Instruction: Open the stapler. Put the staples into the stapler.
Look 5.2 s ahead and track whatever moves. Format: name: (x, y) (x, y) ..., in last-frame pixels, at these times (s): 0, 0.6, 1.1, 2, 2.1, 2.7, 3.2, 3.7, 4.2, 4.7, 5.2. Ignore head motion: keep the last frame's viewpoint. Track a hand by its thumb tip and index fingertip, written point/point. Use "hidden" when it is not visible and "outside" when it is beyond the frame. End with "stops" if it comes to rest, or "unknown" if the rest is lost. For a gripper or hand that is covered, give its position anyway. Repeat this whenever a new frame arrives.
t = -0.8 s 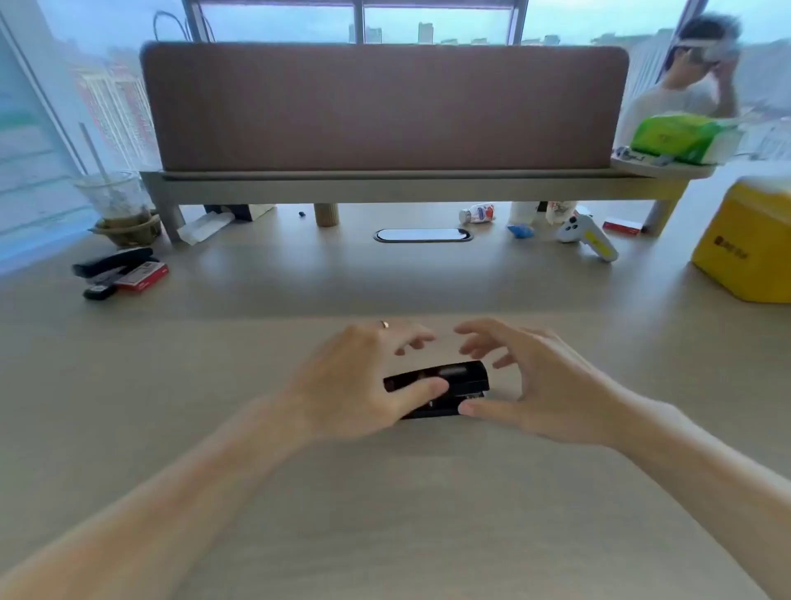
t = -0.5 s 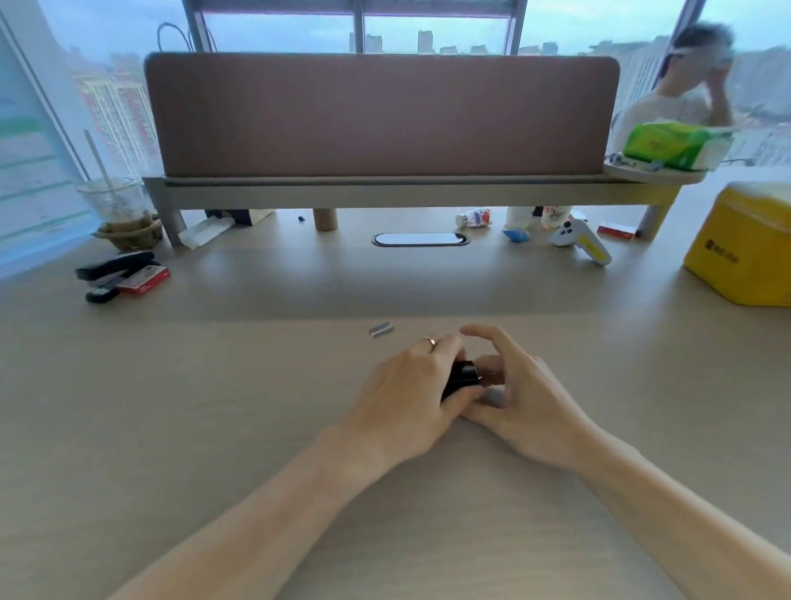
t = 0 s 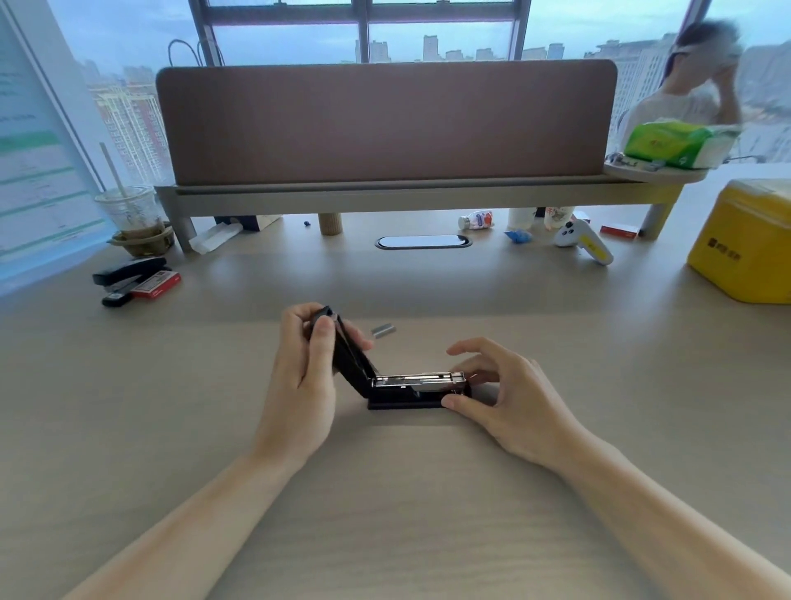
strip of silver staples: (383, 330) (383, 330) (383, 330) (430, 341) (432, 347) (440, 345) (434, 371) stops
left hand: (321, 321)/(335, 327) (344, 385)/(346, 372) (371, 343)/(367, 348) (432, 343)/(439, 326) (432, 347)/(442, 330) (431, 354)/(427, 350) (424, 371)/(434, 371) (423, 371)/(435, 368) (428, 373)/(438, 370) (418, 384)/(415, 378) (350, 405)/(356, 380)
right hand: (446, 400)/(449, 357) (448, 397)/(446, 378) (448, 395)/(447, 377) (448, 329)/(439, 352) (445, 335)/(435, 355) (453, 357)/(449, 344) (459, 391)/(456, 371) (458, 389)/(454, 373) (458, 389)/(455, 374) (457, 390)/(454, 376) (456, 390)/(457, 381)

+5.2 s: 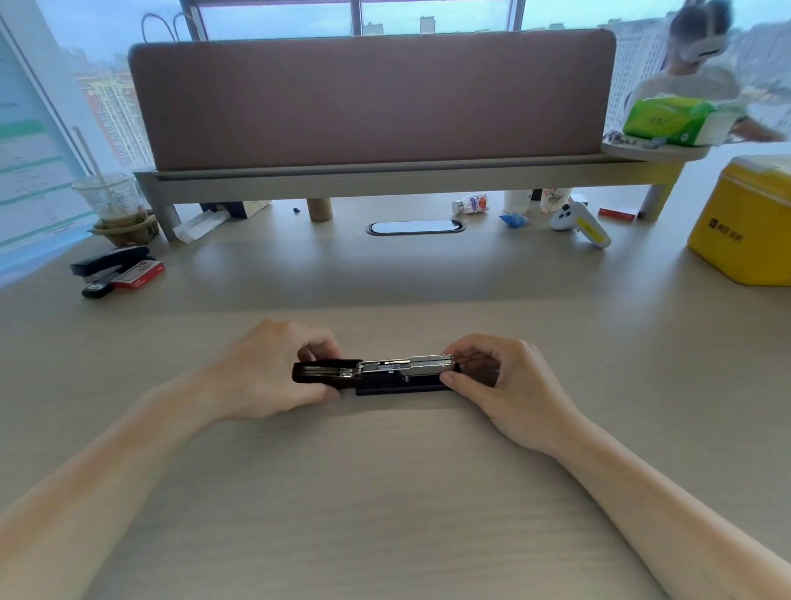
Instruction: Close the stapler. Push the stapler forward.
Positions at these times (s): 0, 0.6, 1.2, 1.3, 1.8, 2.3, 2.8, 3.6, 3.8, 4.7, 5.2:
black stapler: (404, 376) (402, 375) (412, 366) (412, 368) (417, 372) (426, 373) (428, 373) (408, 367) (385, 347) (365, 240) (371, 233)
left hand: (335, 395)/(341, 370) (360, 358)/(369, 315) (428, 370)/(428, 351) (428, 371)/(430, 354) (454, 311)/(404, 354) (445, 311)/(409, 352) (445, 310)/(421, 360) (394, 384)/(378, 363) (373, 364)/(354, 348) (359, 254)/(349, 241) (371, 247)/(357, 234)
right hand: (445, 379)/(445, 369) (445, 380)/(445, 371) (444, 378)/(444, 371) (444, 378)/(441, 370) (444, 377)/(444, 370) (445, 376)/(448, 366) (444, 376)/(446, 361) (435, 382)/(443, 347) (424, 367)/(436, 306) (413, 322)/(416, 284) (411, 323)/(415, 284)

